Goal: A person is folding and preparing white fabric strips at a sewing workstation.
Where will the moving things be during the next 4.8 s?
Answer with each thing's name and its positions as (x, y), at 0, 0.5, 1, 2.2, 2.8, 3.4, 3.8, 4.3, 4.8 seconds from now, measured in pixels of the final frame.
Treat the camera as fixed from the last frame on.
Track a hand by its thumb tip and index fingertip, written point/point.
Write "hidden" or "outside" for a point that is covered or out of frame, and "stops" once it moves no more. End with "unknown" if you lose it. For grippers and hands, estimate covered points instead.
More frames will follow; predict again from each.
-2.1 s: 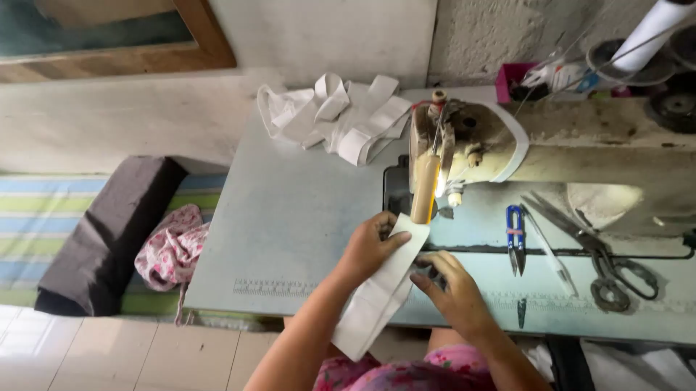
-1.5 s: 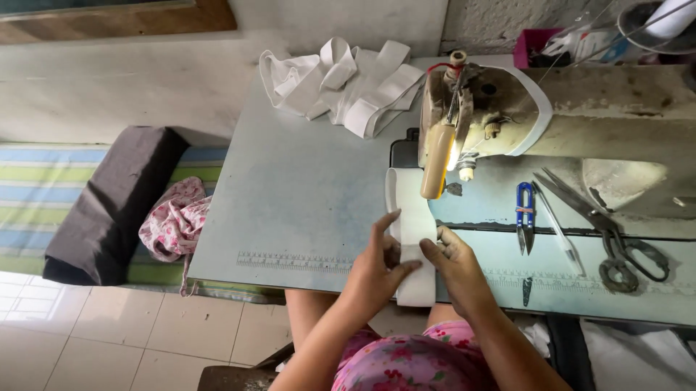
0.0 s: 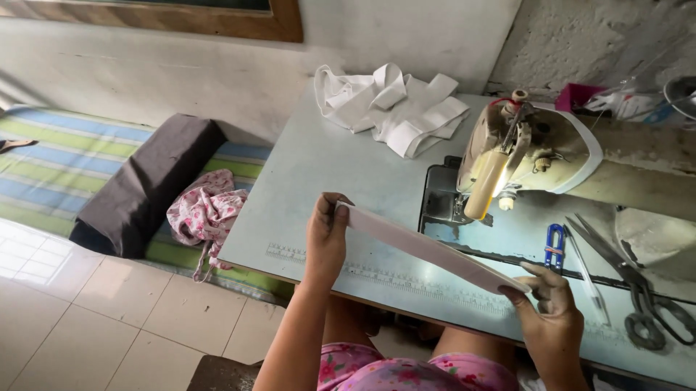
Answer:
white fabric strip: (433, 250) (480, 266) (407, 288) (440, 278) (405, 251) (383, 222) (393, 222) (377, 207) (379, 204)
white pen with black tip: (586, 274) (586, 274) (586, 274) (586, 274) (586, 274) (581, 259) (474, 294) (460, 294) (448, 300)
left hand: (341, 208)/(348, 207) (371, 220)/(375, 216) (413, 210)/(402, 190) (434, 257)/(424, 268) (383, 227)/(387, 220) (362, 198)/(371, 199) (373, 194)/(378, 191) (358, 179)/(365, 186) (355, 176)/(364, 176)

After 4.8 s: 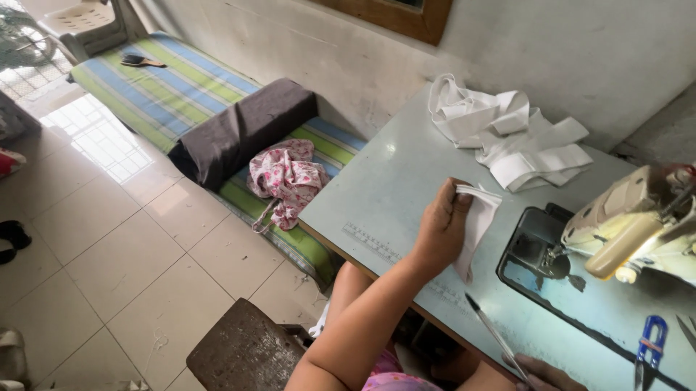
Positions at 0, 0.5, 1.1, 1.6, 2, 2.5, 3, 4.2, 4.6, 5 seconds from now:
white fabric strip: (477, 226) (484, 233) (495, 256) (500, 264) (491, 247) (509, 262) (521, 275) (515, 266) (507, 262) (510, 265)
white pen with black tip: (520, 346) (519, 345) (521, 333) (543, 332) (583, 374) (552, 354) (570, 355) (563, 349) (603, 386) (598, 381)
left hand: (464, 191)/(471, 194) (477, 199)/(482, 205) (481, 228)/(491, 227) (485, 236)/(496, 234) (484, 210)/(493, 216) (503, 226)/(512, 232) (515, 238)/(523, 245) (510, 235)/(518, 242) (503, 226)/(511, 233) (507, 230)/(514, 238)

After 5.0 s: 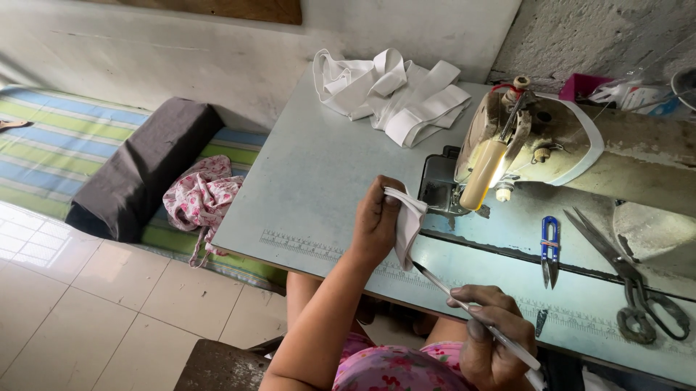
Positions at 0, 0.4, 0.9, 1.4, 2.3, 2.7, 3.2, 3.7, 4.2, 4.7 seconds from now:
white fabric strip: (407, 225) (426, 231) (419, 229) (419, 230) (422, 251) (430, 259) (408, 242) (376, 215) (341, 173) (341, 173)
white pen with black tip: (473, 313) (451, 282) (452, 284) (455, 281) (464, 295) (451, 309) (458, 268) (470, 278) (493, 288) (490, 290)
left hand: (394, 193)/(404, 198) (409, 208)/(419, 208) (400, 203)/(411, 204) (400, 208)/(412, 207) (412, 210)/(414, 204) (423, 222)/(419, 212) (400, 211)/(400, 207) (364, 186)/(361, 185) (427, 125)/(403, 108) (433, 136)/(411, 108)
right hand: (476, 320)/(478, 311) (439, 276)/(439, 271) (445, 278)/(441, 277) (455, 282)/(449, 281) (447, 288)/(450, 280) (427, 287)/(431, 280) (438, 304)/(446, 296) (455, 296)/(457, 284) (472, 296)/(478, 290) (471, 293)/(477, 289)

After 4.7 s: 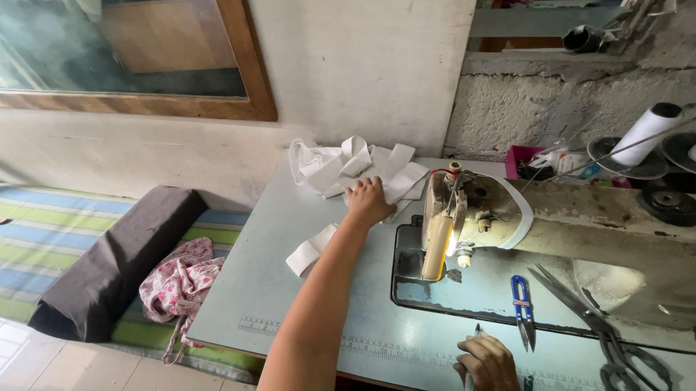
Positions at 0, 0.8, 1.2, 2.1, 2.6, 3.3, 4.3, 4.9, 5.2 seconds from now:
white pen with black tip: (472, 356) (451, 345) (439, 339) (504, 360) (481, 354) (446, 344) outside outside outside
white fabric strip: hidden (371, 197) (383, 375) (383, 317) (371, 354) (391, 348) (344, 310) (358, 309) (349, 305)
left hand: (400, 208)/(378, 184) (385, 191)/(383, 161) (392, 311)/(396, 299) (289, 293)/(294, 293) (327, 276)/(341, 277) (379, 327)/(391, 326) (324, 275)/(331, 279) (340, 281)/(344, 281) (328, 276)/(334, 272)
right hand: (454, 361)/(459, 357) (451, 360)/(445, 345) (410, 330)/(412, 323) (471, 341)/(486, 326) outside (407, 329)/(410, 316) outside/(369, 356) (350, 390)/(357, 335) outside/(356, 360)

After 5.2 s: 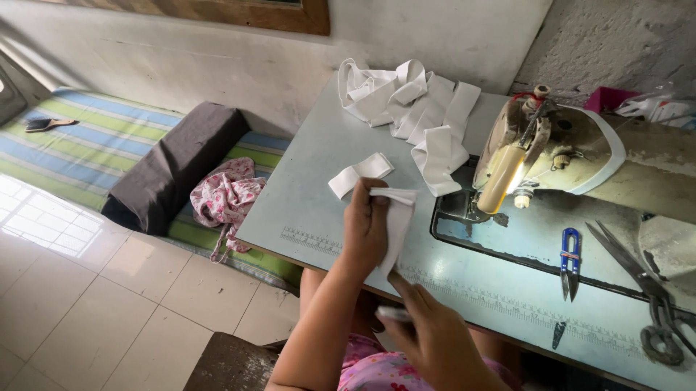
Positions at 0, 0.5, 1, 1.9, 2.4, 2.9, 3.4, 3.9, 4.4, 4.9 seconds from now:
white pen with black tip: (395, 314) (415, 311) (424, 326) (462, 331) (452, 327) (449, 287) (458, 294) (494, 313) (473, 305) (458, 306)
white fabric strip: (396, 228) (398, 222) (398, 229) (393, 229) (399, 229) (419, 236) (416, 241) (408, 238) (417, 264) (418, 268)
left hand: (379, 196)/(386, 194) (389, 189)/(395, 191) (386, 203)/(392, 197) (380, 198)/(387, 198) (388, 198)/(394, 200) (404, 212)/(410, 209) (403, 216)/(411, 214) (404, 203)/(404, 192) (425, 222)/(428, 206) (420, 224)/(418, 210)
right hand: (393, 317)/(395, 280) (430, 363)/(428, 339) (420, 322)/(410, 317) (464, 340)/(458, 328) (456, 335)/(453, 325) (432, 276)/(426, 275) (454, 288)/(444, 287) (491, 318)/(491, 309) (458, 299)/(456, 290) (444, 306)/(446, 299)

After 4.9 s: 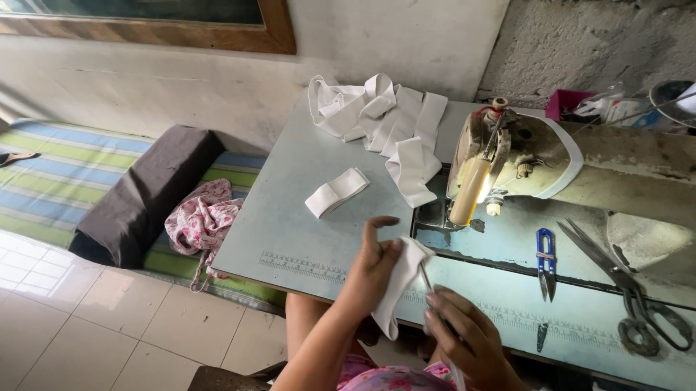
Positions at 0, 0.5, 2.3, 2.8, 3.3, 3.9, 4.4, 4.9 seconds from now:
white fabric strip: (337, 192) (337, 192) (358, 127) (369, 107) (380, 85) stops
white pen with black tip: (440, 320) (492, 291) hidden hidden hidden (441, 263) (419, 282) (403, 297)
white fabric strip: (400, 282) (353, 215) (364, 148) (373, 128) (384, 103) stops
white fabric strip: (430, 116) (430, 116) (430, 116) (430, 116) (428, 99) (379, 299) (404, 309) (398, 316)
pile of white fabric strips: (363, 111) (363, 111) (349, 161) (339, 171) stops
left hand: (397, 239)/(394, 224) (378, 161)/(356, 143) (368, 150)/(375, 138) (415, 56)/(404, 8) (432, 71)/(415, 53) (378, 271)/(379, 248) (384, 276)/(378, 245) (369, 259)/(373, 260)
right hand: (427, 321)/(428, 314) (479, 295)/(480, 285) unknown

